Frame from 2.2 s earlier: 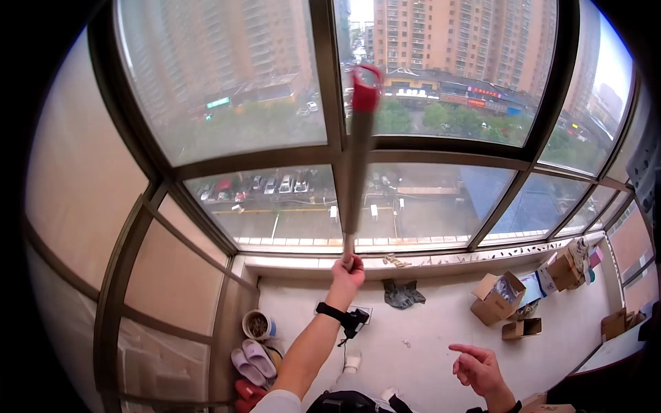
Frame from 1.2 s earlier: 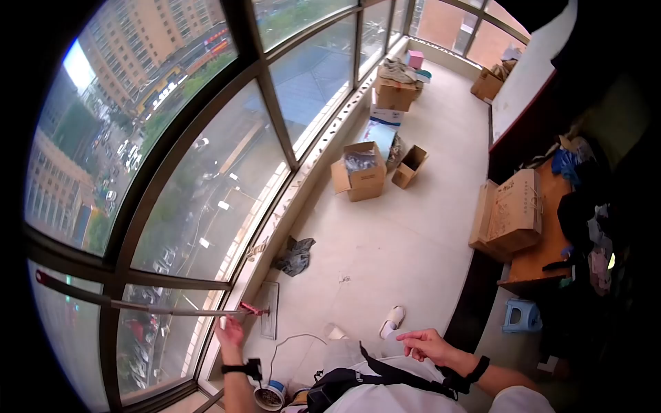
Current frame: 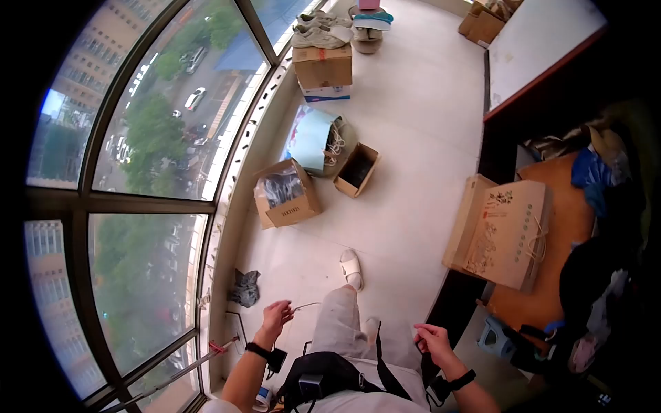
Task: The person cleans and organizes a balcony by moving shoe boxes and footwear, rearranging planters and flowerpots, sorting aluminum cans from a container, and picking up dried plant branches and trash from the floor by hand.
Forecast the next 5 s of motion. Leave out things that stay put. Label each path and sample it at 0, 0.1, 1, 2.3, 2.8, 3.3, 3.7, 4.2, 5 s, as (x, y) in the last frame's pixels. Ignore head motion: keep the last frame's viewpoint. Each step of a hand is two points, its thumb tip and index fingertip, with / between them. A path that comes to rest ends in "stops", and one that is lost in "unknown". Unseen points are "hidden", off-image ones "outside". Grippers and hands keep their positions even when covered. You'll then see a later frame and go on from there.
stack of shoe boxes topped with white sneakers: (323, 64) (323, 64) (323, 64) (323, 64) (323, 64) (321, 60) (320, 63) (327, 60) (410, 48)
left hand: (286, 302)/(289, 303) (288, 277)/(292, 278) (304, 215)/(306, 217) (303, 47)/(311, 59) (280, 62)/(285, 73) (292, 82)/(296, 87) (297, 88)/(301, 94) (298, 86)/(301, 92) (370, 48)/(371, 56)
right hand: (421, 329)/(415, 328) (429, 307)/(423, 306) (430, 131)/(426, 136) (385, 19)/(386, 23) (358, 38)/(358, 45) (340, 41)/(338, 49) (341, 48)/(337, 54) (353, 50)/(348, 55) (443, 66)/(437, 67)

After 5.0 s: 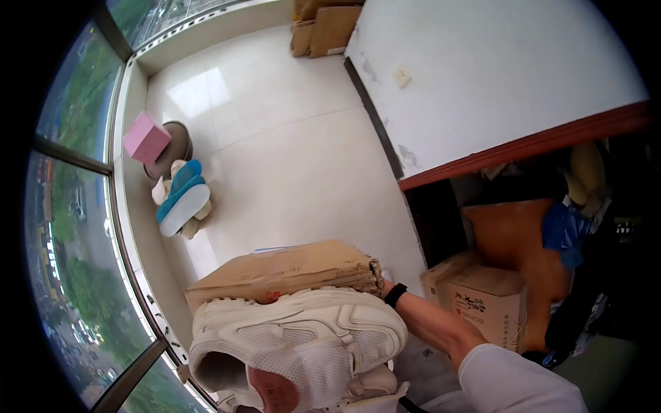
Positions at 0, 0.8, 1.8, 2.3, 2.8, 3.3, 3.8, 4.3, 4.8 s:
stack of shoe boxes topped with white sneakers: (289, 305) (471, 250) (488, 221) (478, 222) (459, 213) (462, 209) (463, 191) stops
left hand: (248, 345)/(254, 337) (423, 275)/(420, 271) (463, 218)/(463, 218) (460, 209)/(462, 212) (462, 212)/(462, 216) (461, 230)/(449, 237) (480, 278)/(464, 281) (479, 337)/(465, 335) (492, 332)/(478, 329)
right hand: (341, 247)/(332, 252) (491, 219)/(485, 223) (512, 229)/(513, 227) (507, 233)/(509, 233) (493, 210)/(494, 211) (494, 237)/(487, 235) (491, 338)/(484, 338) (517, 380)/(505, 380) (525, 382)/(508, 386)

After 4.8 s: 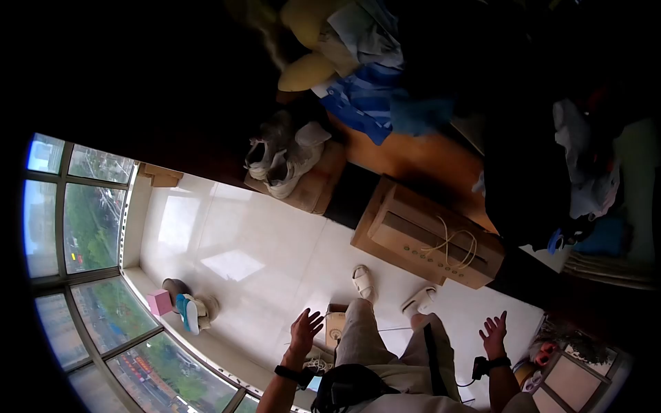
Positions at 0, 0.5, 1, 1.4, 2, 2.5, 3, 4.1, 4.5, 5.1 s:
small open cardboard box with tree logo: (336, 325) (336, 325) (336, 325) (336, 325) (336, 325) (336, 325) (342, 331) (348, 343) (353, 343) (349, 360)
left hand: (304, 311)/(311, 307) (282, 334)/(287, 330) (294, 341)/(297, 338) (342, 396)/(344, 392) outside/(402, 412) (369, 406)/(371, 402) (374, 406)/(377, 404) unknown
right hand: (507, 313)/(496, 317) (505, 302)/(497, 303) (490, 309)/(482, 308) (457, 311)/(454, 306) (440, 326)/(439, 321) (377, 355)/(376, 338) (351, 346)/(347, 334) (362, 352)/(360, 351) (368, 351)/(365, 351) (361, 367)/(361, 365)

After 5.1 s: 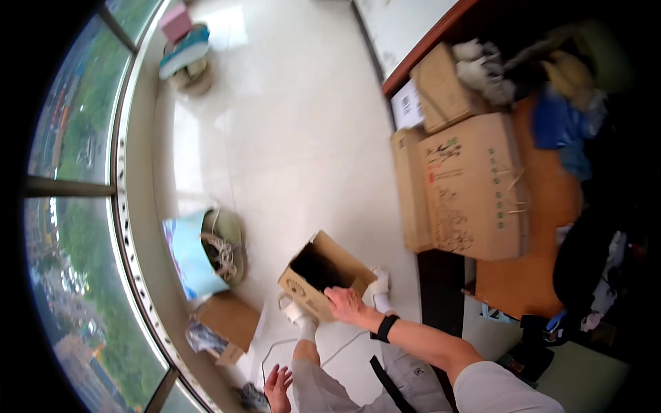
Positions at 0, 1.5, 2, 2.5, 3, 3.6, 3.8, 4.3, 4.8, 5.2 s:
small open cardboard box with tree logo: (325, 277) (582, 122) (528, 202) (489, 256) (584, 209) (534, 141) (534, 139) (538, 143) stops
left hand: (281, 373)/(278, 366) (298, 350)/(286, 341) (257, 355)/(252, 347) (271, 383)/(265, 376) (301, 340)/(289, 332) (284, 390)/(279, 382) (303, 389)/(295, 383) (240, 389)/(238, 386) (208, 371)/(210, 368) (244, 401)/(246, 399)
right hand: (329, 300)/(332, 297) (620, 125)/(616, 120) (589, 210)/(582, 200) (533, 276)/(537, 277) (624, 229)/(627, 237) (565, 144)/(562, 140) (567, 144)/(567, 139) (414, 299)/(414, 291) (212, 341)/(219, 330) (227, 347)/(230, 345)

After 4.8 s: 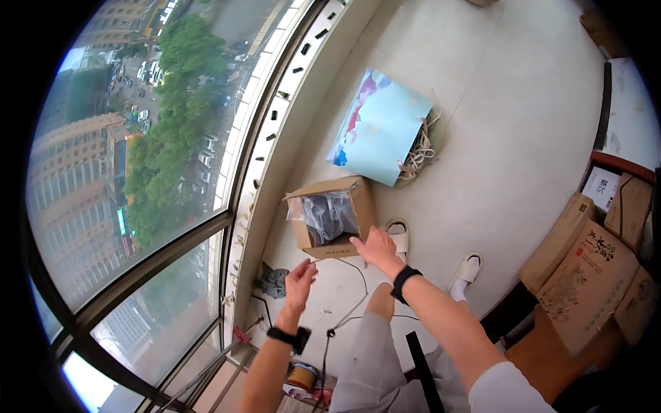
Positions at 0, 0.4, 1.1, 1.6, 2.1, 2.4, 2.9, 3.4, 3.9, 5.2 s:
open cardboard box containing plastic bags: (330, 217) (329, 221) (472, 303) (518, 333) (526, 329) (525, 320) stops
light blue paper bag with cords and green cap: (382, 129) (382, 129) (382, 129) (382, 129) (382, 129) (382, 129) (382, 129) (388, 129) (428, 184) (529, 351)
left hand: (313, 267)/(310, 260) (317, 317)/(315, 312) (362, 338)/(355, 327) (405, 350)/(396, 339) (394, 361)/(381, 352) (402, 350)/(394, 341) (410, 194)/(386, 185) (417, 146)/(404, 143) (440, 206)/(427, 207) (539, 370)/(545, 365)
right hand: (356, 239)/(372, 232) (359, 253)/(360, 252) (488, 360)/(486, 355) (524, 365)/(524, 360) (526, 359)/(527, 356) (486, 364)/(487, 358) (456, 362)/(459, 357) (434, 361)/(436, 359) (452, 350)/(455, 346) (525, 379)/(526, 375)

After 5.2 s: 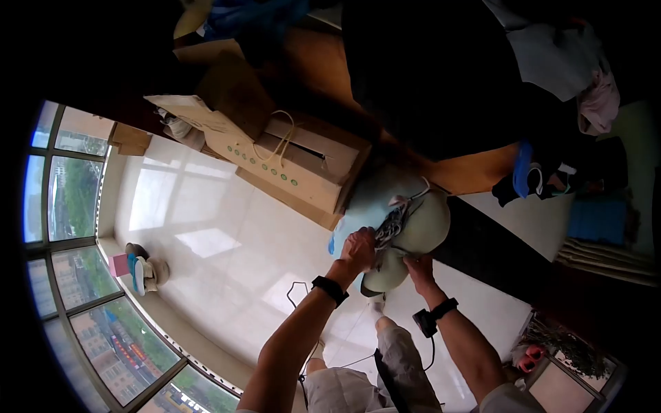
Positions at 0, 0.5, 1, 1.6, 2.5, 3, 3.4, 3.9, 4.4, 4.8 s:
light blue paper bag with cords and green cap: (393, 225) (430, 242) (410, 225) (413, 223) (394, 221) (393, 230) (393, 230) hidden hidden hidden
left hand: (376, 249)/(370, 237) (394, 266)/(396, 262) (401, 260)/(401, 263) (423, 266)/(426, 268) (385, 285)/(387, 278) (248, 365)/(255, 364) (198, 379)/(205, 379) (150, 358)/(163, 358) (129, 319)/(139, 317) (132, 293)/(143, 295)
right hand: (406, 257)/(406, 249) (446, 279)/(449, 269) (447, 241)/(453, 224) (453, 219)/(454, 205) (426, 212)/(433, 191) (367, 351)/(368, 345) (277, 355)/(279, 354) (152, 259)/(158, 261) (117, 261)/(126, 257) (127, 247)/(138, 250)

